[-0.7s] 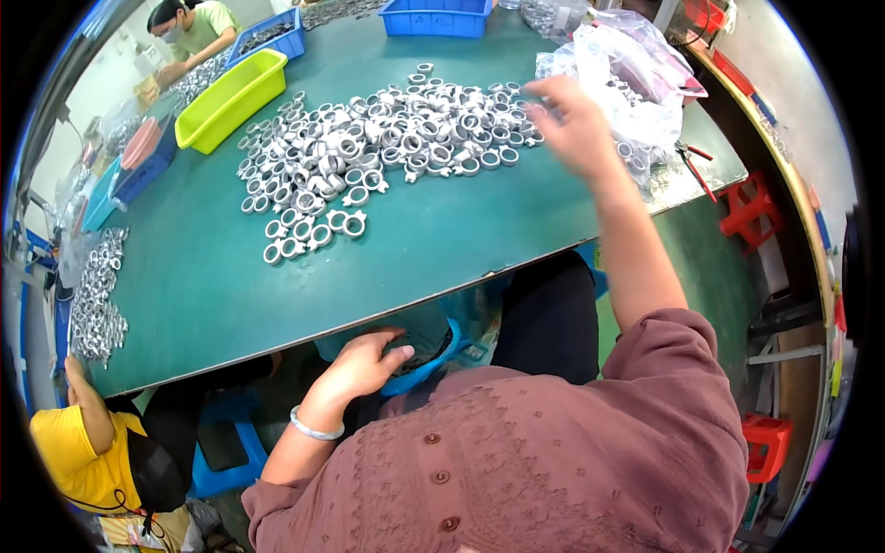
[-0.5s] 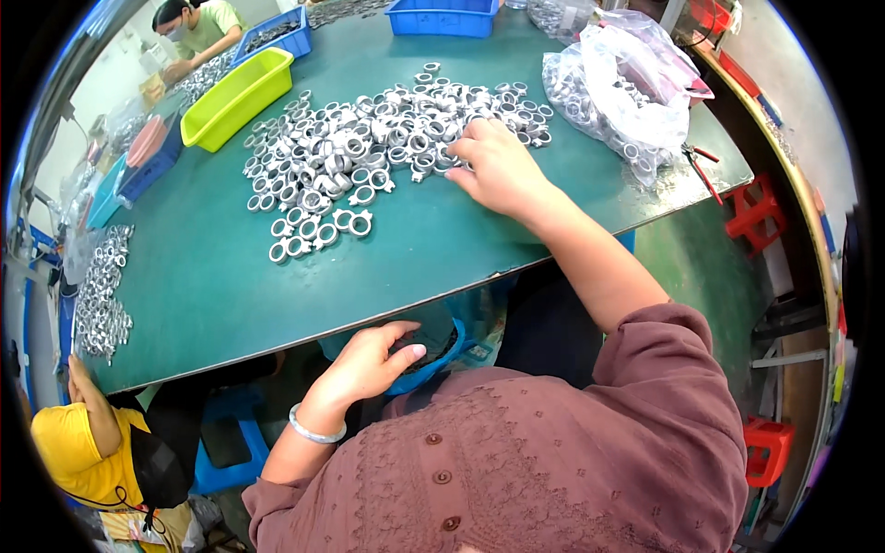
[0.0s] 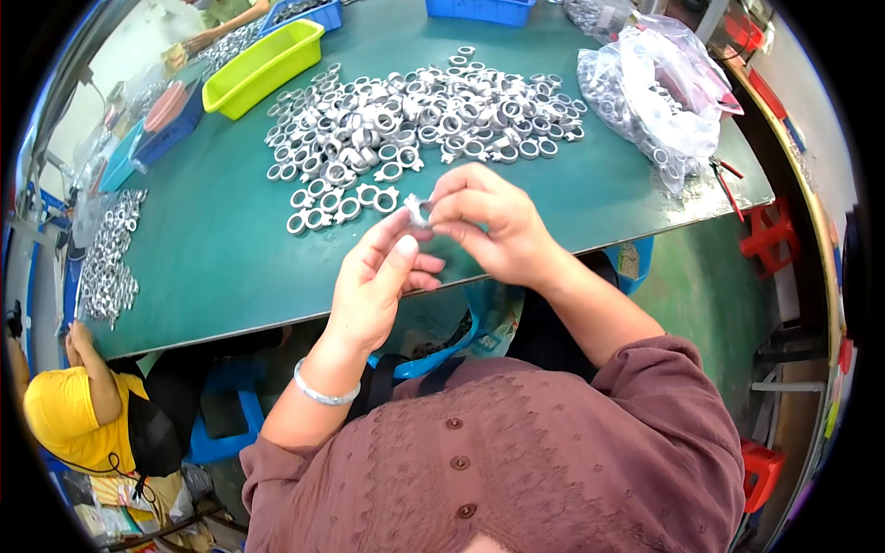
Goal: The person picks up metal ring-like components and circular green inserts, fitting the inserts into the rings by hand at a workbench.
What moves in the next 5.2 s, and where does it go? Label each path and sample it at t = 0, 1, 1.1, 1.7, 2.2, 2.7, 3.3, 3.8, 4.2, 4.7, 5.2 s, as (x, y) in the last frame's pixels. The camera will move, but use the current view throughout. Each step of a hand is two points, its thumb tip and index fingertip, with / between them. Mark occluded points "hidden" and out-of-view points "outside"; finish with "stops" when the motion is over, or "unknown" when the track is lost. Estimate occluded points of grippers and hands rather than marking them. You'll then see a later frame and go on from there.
silver metal ring with tab: (418, 212) (409, 248) (412, 249) (414, 242) (414, 243) (414, 255) (408, 258) (378, 259) (365, 271) (389, 271) (390, 283)
silver metal ring with tab: (386, 200) (386, 200) (386, 200) (386, 200) (386, 200) (386, 200) (386, 200) (386, 200) (387, 216) (393, 243) (399, 249)
left hand: (412, 241)/(420, 214) (423, 264)/(409, 229) (422, 263)/(408, 227) (425, 260)/(410, 229) (424, 260)/(413, 230) (424, 266)/(406, 220) (423, 274)/(394, 226) (396, 271)/(375, 233) (352, 237)/(365, 229) (378, 247)/(390, 235) (379, 249)/(397, 240)
right hand: (443, 228)/(442, 218) (432, 254)/(420, 228) (434, 251)/(421, 228) (439, 242)/(422, 229) (436, 242)/(422, 232) (441, 250)/(430, 239) (437, 227)/(422, 205) (404, 214)/(390, 177) (399, 234)/(389, 203) (413, 254)/(397, 218) (420, 239)/(407, 224)

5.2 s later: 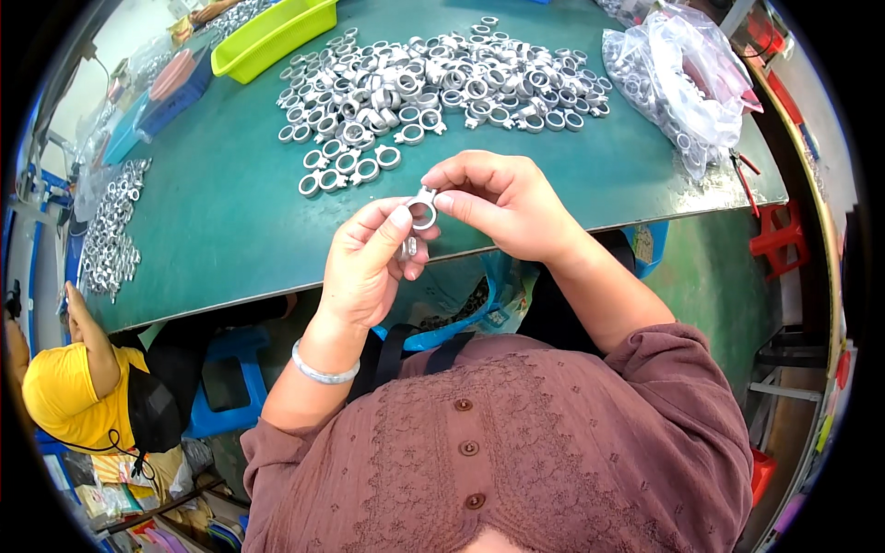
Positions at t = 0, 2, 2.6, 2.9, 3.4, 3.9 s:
silver metal ring with tab: (387, 156) (402, 161) (402, 213) (406, 219) (412, 222) (414, 222)
left hand: (399, 211)/(419, 203) (438, 293)/(450, 274) (410, 230)/(399, 188) (418, 233)/(401, 195) (428, 239)/(406, 195) (427, 240)/(408, 195)
right hand: (444, 202)/(430, 186) (405, 170)/(404, 147) (423, 225)/(409, 195) (431, 223)/(414, 191) (438, 211)/(423, 199) (439, 213)/(428, 200)

